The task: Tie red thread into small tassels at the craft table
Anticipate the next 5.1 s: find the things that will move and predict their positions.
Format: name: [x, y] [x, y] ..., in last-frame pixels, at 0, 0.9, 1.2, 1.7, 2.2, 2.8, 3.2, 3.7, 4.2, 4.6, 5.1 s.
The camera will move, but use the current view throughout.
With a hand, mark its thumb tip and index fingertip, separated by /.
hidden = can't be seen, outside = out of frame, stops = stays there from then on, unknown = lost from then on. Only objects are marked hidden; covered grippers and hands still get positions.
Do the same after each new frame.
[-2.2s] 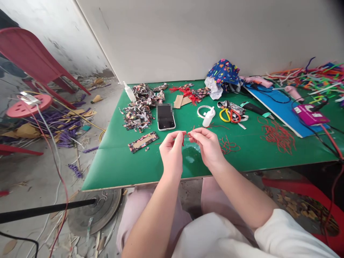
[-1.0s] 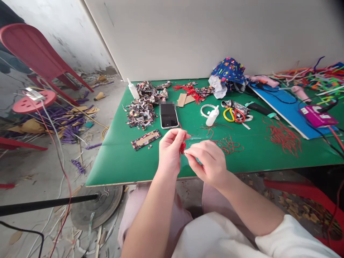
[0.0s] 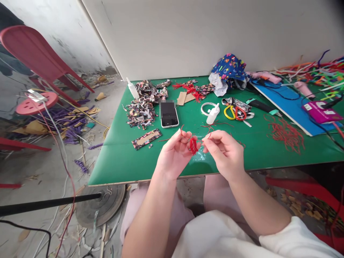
red thread tassel bundle: [193, 145] [197, 145] [194, 149] [198, 150] [207, 137] [207, 139] [200, 138] [198, 138] [196, 134] [189, 137] [203, 155]
left hand: [181, 130]/[184, 135] [192, 131]/[193, 135] [200, 135]/[198, 138] [205, 137]/[197, 123] [209, 141]/[210, 136] [207, 146]/[208, 135] [201, 140]/[203, 140] [197, 139]/[198, 134] [194, 137]/[194, 130] [188, 134]/[193, 127] [201, 158]/[211, 162]
right hand: [205, 142]/[204, 143] [203, 135]/[203, 136] [202, 136]/[203, 137] [203, 138]/[202, 140] [210, 134]/[210, 136] [206, 135]/[207, 135] [199, 134]/[200, 135] [202, 127]/[203, 128] [197, 125]/[199, 126] [192, 134]/[192, 135] [207, 154]/[208, 154]

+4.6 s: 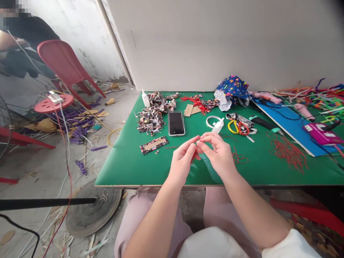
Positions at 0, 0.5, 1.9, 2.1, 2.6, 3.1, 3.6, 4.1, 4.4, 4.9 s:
red thread tassel bundle: [196, 146] [207, 165] [188, 149] [189, 150] [187, 146] [188, 146] [181, 146] [183, 146] stops
left hand: [195, 143]/[199, 138] [206, 167]/[215, 172] [191, 150]/[197, 153] [190, 151]/[195, 149] [186, 149]/[186, 147] [185, 149]/[186, 147] [179, 149]/[179, 147] [182, 151]/[180, 149] stops
right hand: [199, 144]/[199, 145] [212, 164]/[213, 164] [189, 146]/[191, 146] [190, 144]/[192, 145] [193, 139]/[195, 140] [194, 136]/[195, 137] [186, 157]/[191, 152] [187, 154]/[192, 150] [188, 155]/[193, 151] [187, 154]/[196, 150]

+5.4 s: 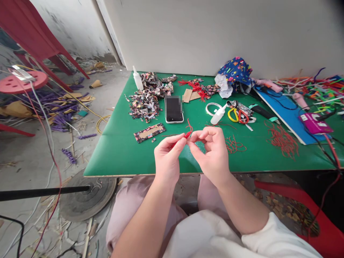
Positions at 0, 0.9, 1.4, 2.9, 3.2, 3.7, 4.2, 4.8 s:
red thread tassel bundle: [188, 134] [184, 134] [186, 134] [194, 138] [190, 135] [182, 134] [189, 133] [204, 124]
left hand: [185, 139]/[181, 137] [184, 138]/[180, 135] [185, 138]/[182, 135] [190, 143]/[190, 138] [188, 139]/[185, 136] [181, 137]/[178, 133] [188, 140]/[184, 135] [203, 130]/[199, 125]
right hand: [190, 143]/[200, 138] [190, 143]/[200, 139] [191, 145]/[201, 140] [196, 145]/[207, 140] [195, 145]/[207, 141] [194, 145]/[191, 143] [195, 142]/[190, 140] [209, 130]/[208, 132]

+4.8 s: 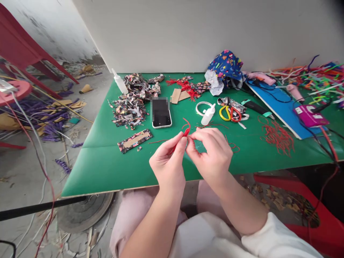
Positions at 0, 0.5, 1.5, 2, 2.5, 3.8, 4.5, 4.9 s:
red thread tassel bundle: [186, 133] [186, 128] [192, 133] [200, 134] [198, 133] [174, 131] [166, 130] [169, 129]
left hand: [185, 139]/[180, 134] [186, 132]/[184, 129] [188, 136]/[185, 131] [191, 142]/[198, 134] [193, 138]/[193, 133] [173, 137]/[172, 134] [173, 135]/[164, 112] [176, 130]/[170, 115]
right hand: [193, 138]/[190, 142] [197, 134]/[197, 135] [197, 142]/[207, 132] [201, 142]/[208, 129] [200, 140]/[211, 128] [172, 134]/[170, 132] [170, 124]/[168, 121] [174, 122]/[173, 121]

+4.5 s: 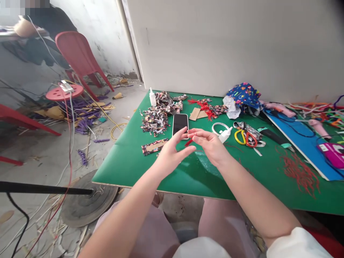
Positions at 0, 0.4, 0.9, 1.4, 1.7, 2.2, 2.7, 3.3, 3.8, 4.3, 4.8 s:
red thread tassel bundle: [189, 142] [189, 142] [191, 148] [192, 143] [193, 142] [193, 141] [193, 137] [187, 135] [176, 132] [177, 132] [182, 139]
single red thread strand: [197, 149] [197, 149] [197, 149] [197, 149] [197, 149] [197, 149] [197, 149] [197, 149] [197, 149] [181, 149] [185, 147]
left hand: [194, 147]/[188, 127] [195, 144]/[191, 130] [194, 138]/[198, 141] [194, 141]/[195, 142] [193, 142]/[193, 144] [198, 146]/[195, 134] [192, 139]/[193, 136] [185, 137]/[183, 135] [173, 134]/[172, 131] [175, 134]/[174, 132] [181, 140]/[181, 139]
right hand: [193, 138]/[192, 135] [195, 136]/[194, 136] [193, 140]/[194, 138] [193, 139]/[195, 139] [193, 138]/[196, 139] [193, 138]/[195, 139] [195, 137]/[196, 139] [192, 139]/[191, 130] [189, 152]/[190, 154] [191, 149]/[191, 151] [190, 148]/[187, 148]

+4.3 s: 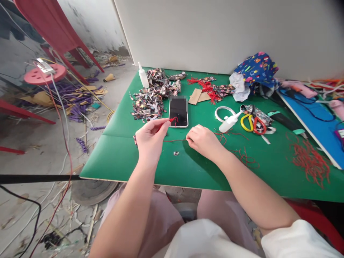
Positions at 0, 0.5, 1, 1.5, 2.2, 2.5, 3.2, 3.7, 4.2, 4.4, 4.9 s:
red thread tassel bundle: [172, 120] [180, 127] [189, 139] [191, 140] [195, 146] [192, 144] [188, 136] [179, 126] [180, 127] [182, 128] [195, 143]
single red thread strand: [178, 140] [181, 141] [195, 142] [200, 135] [202, 135] [200, 133] [197, 140] [187, 134] [187, 133] [192, 130] [210, 135]
left hand: [169, 123]/[168, 120] [178, 129]/[178, 128] [191, 137]/[190, 137] [191, 137]/[190, 138] [196, 142]/[193, 143] [195, 139]/[192, 141] [189, 133]/[185, 133] [177, 125]/[174, 123] [179, 126]/[176, 126] [182, 129]/[180, 128] [193, 140]/[192, 139]
right hand: [190, 138]/[189, 140] [188, 139]/[185, 139] [192, 133]/[186, 130] [194, 130]/[189, 128] [196, 125]/[191, 122] [196, 127]/[190, 123] [190, 132]/[186, 131] [182, 139]/[181, 139] [183, 142]/[180, 141] [186, 141]/[184, 140] [201, 129]/[199, 131]

